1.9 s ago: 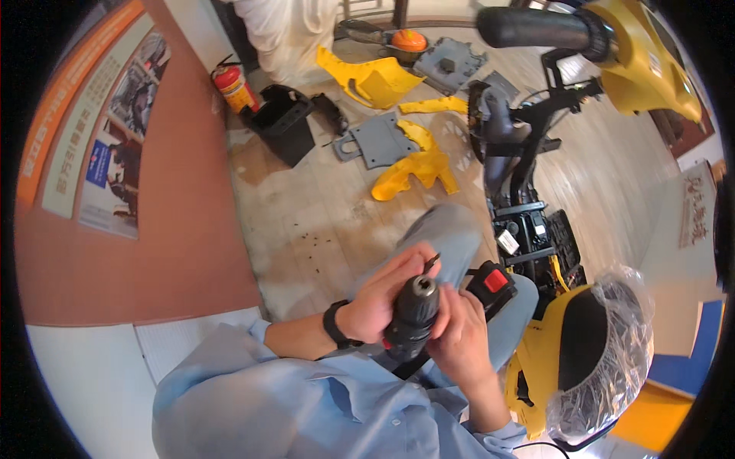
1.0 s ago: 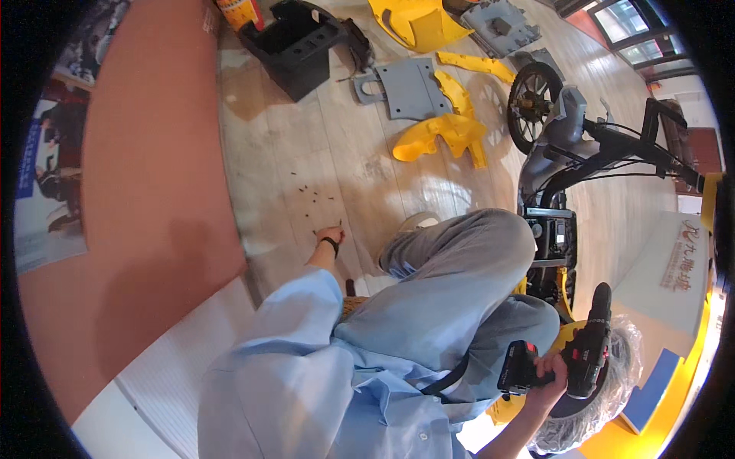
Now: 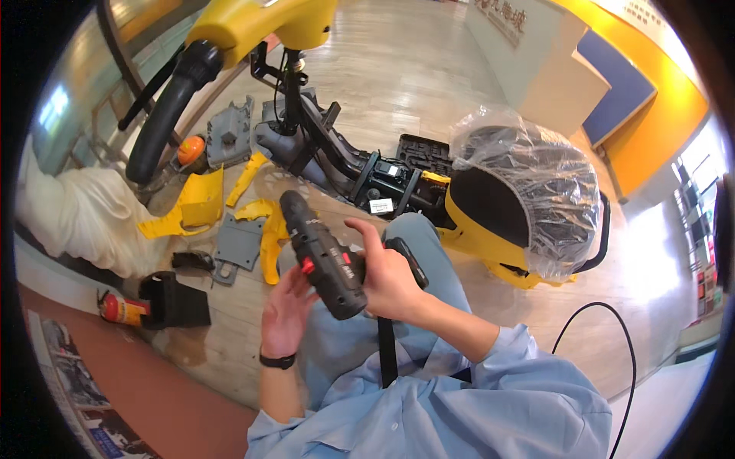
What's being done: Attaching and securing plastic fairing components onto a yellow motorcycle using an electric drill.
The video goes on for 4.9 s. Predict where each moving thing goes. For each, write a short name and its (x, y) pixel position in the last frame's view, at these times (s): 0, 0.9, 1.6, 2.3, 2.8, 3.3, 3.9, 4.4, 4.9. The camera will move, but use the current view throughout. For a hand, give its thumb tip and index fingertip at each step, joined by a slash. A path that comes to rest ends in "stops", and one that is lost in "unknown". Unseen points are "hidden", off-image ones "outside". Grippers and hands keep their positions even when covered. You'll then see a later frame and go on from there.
black cordless drill: (331, 266) (230, 335) (277, 291) (283, 275) (281, 284) (285, 273) hidden hidden hidden
left hand: (266, 300)/(290, 261) (211, 329)/(207, 313) (274, 286)/(265, 280) (283, 271)/(271, 266) (279, 275)/(270, 276) (286, 269)/(272, 266) unknown
right hand: (348, 281)/(354, 222) (389, 135)/(393, 137) (443, 167)/(448, 167) (440, 201)/(443, 197) (442, 190)/(443, 191) (441, 194)/(443, 194) (436, 193)/(441, 196) (426, 188)/(428, 187) (424, 183)/(431, 187)

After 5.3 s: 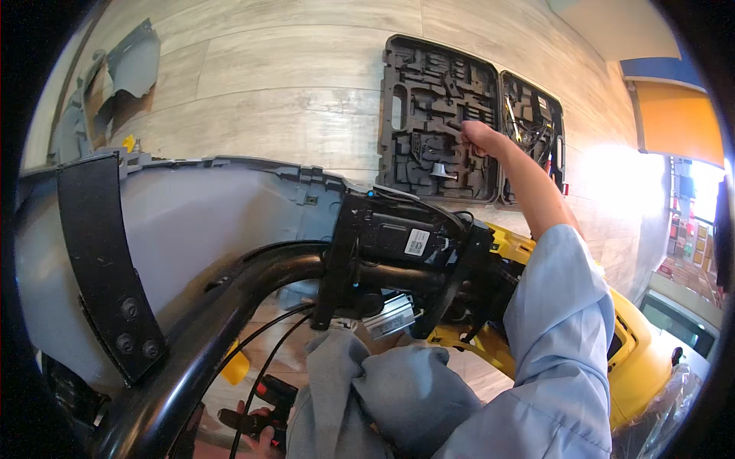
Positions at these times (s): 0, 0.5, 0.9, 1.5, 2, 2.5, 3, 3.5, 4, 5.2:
bunch of metal screwdriver bits: hidden hidden hidden hidden (292, 303) outside hidden outside outside outside
right hand: (456, 129)/(460, 142) (489, 168)/(489, 162) (491, 156)/(493, 149) (415, 34)/(391, 44) (375, 278)/(179, 216) outside unknown

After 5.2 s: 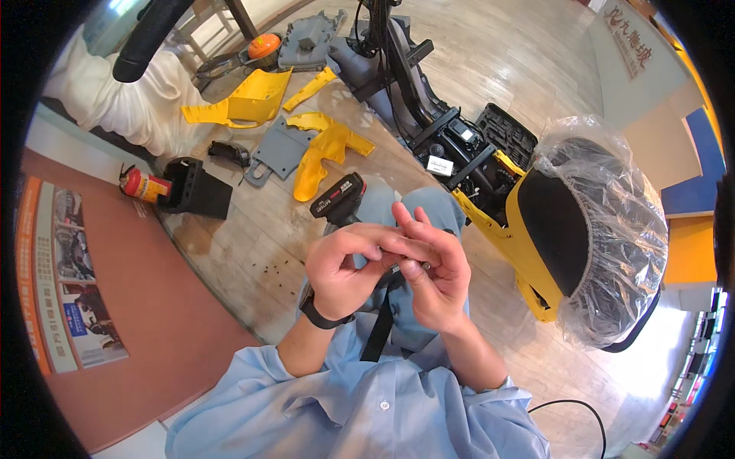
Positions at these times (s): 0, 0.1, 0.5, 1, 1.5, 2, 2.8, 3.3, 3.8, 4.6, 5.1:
bunch of metal screwdriver bits: (409, 259) (406, 257) (408, 263) (406, 268) (418, 278) (419, 289) (430, 292) (426, 301) (424, 311) (414, 319) (410, 317)
left hand: (397, 253)/(372, 252) (398, 252)/(366, 256) (402, 264)/(359, 268) (397, 274)/(352, 276) (408, 281)/(369, 287) (414, 290)/(372, 296) (416, 298)/(363, 315) (413, 305)/(357, 324) (410, 312)/(354, 328) (405, 316)/(350, 333) (405, 311)/(348, 328)
right hand: (402, 263)/(412, 224) (409, 260)/(415, 221) (466, 218)/(446, 202) (417, 272)/(427, 258) (412, 283)/(437, 268) (411, 286)/(436, 277) (419, 293)/(480, 247) (419, 302)/(466, 270) (420, 312)/(460, 285) (409, 318)/(446, 302) (405, 316)/(442, 301)

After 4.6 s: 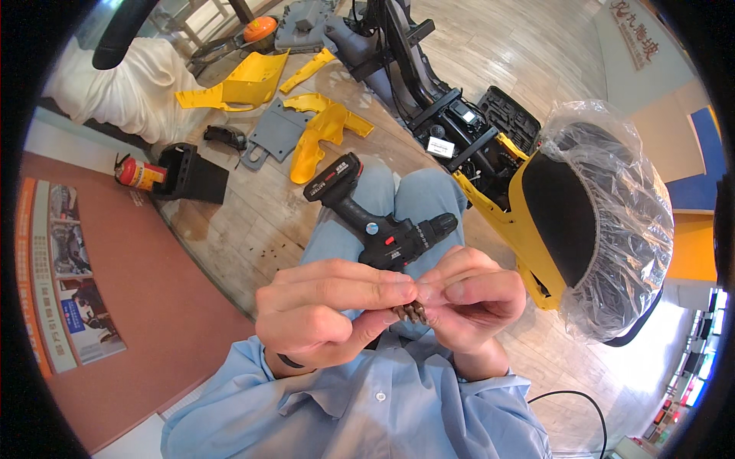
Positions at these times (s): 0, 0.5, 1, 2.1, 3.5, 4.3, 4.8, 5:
bunch of metal screwdriver bits: (411, 311) (407, 309) (412, 281) (427, 261) (429, 295) (420, 287) (416, 282) (415, 282)
left hand: (401, 307)/(342, 325) (401, 302)/(340, 321) (406, 290)/(348, 301) (417, 277)/(382, 257) (416, 298)/(419, 276) (407, 293)/(409, 270) (402, 279)/(407, 261) (403, 282)/(407, 262)
right hand: (406, 309)/(446, 293) (402, 308)/(442, 292) (409, 296)/(445, 270) (419, 284)/(447, 261) (412, 301)/(430, 287) (403, 294)/(425, 284) stops

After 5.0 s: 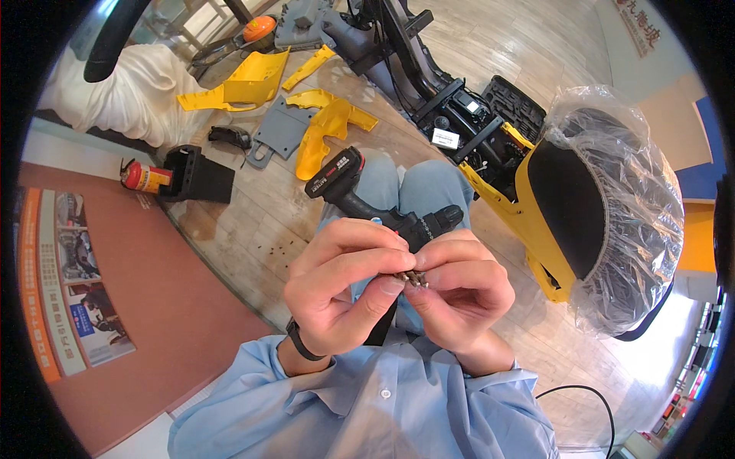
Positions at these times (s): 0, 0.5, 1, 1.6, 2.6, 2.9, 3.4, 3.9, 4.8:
black cordless drill: (382, 219) (382, 219) (382, 219) (382, 219) (382, 219) (382, 219) (382, 219) (382, 219) (376, 239)
bunch of metal screwdriver bits: (413, 278) (405, 279) (400, 242) (358, 217) hidden hidden hidden hidden hidden
metal screwdriver bit: hidden hidden hidden hidden hidden hidden hidden (500, 173) (439, 227)
left hand: (401, 278)/(404, 257) (401, 280)/(399, 259) (392, 260)/(387, 232) (341, 217)/(354, 201) (339, 247)/(337, 243) (343, 227)/(342, 222) (343, 218)/(345, 220) (319, 212)/(312, 201) (423, 254)/(414, 224)
right hand: (399, 286)/(423, 275) (398, 288)/(417, 277) (408, 266)/(419, 243) (397, 215)/(405, 191) (456, 191)/(466, 186) (440, 174)/(458, 172) (439, 161)/(455, 159) (510, 168)/(511, 159) (449, 225)/(452, 212)

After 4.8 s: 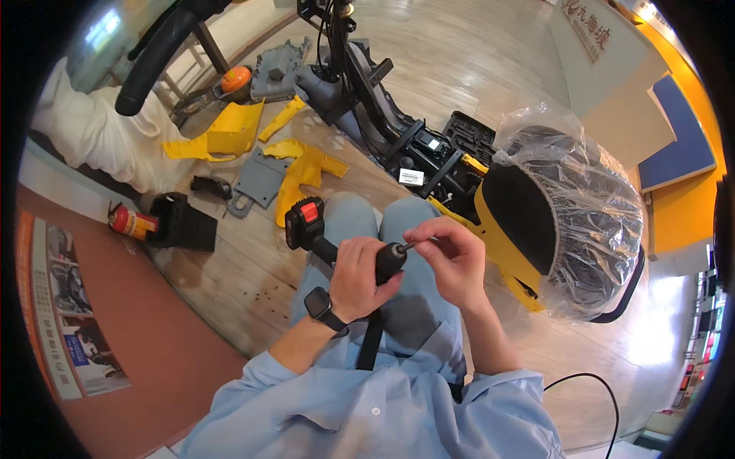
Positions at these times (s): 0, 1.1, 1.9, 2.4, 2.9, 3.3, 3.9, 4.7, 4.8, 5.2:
black cordless drill: (356, 259) (346, 230) (350, 210) (393, 160) (460, 52) (448, 64) (439, 59) (436, 55) (437, 55) (444, 48)
metal screwdriver bit: (408, 247) (363, 239) (373, 196) (410, 50) outside outside outside outside outside outside
left hand: (399, 275)/(387, 249) (391, 254)/(350, 183) (393, 225)/(347, 159) (374, 92)/(363, 70) (359, 3)/(376, 3) outside outside outside outside outside
right hand: (416, 244)/(417, 233) (399, 273)/(405, 225) (373, 233)/(403, 189) (351, 179)/(377, 142) (443, 63)/(420, 44) (435, 86)/(410, 69) (419, 85)/(405, 64) (416, 86)/(404, 63) (419, 84)/(404, 64) (429, 79)/(411, 62)

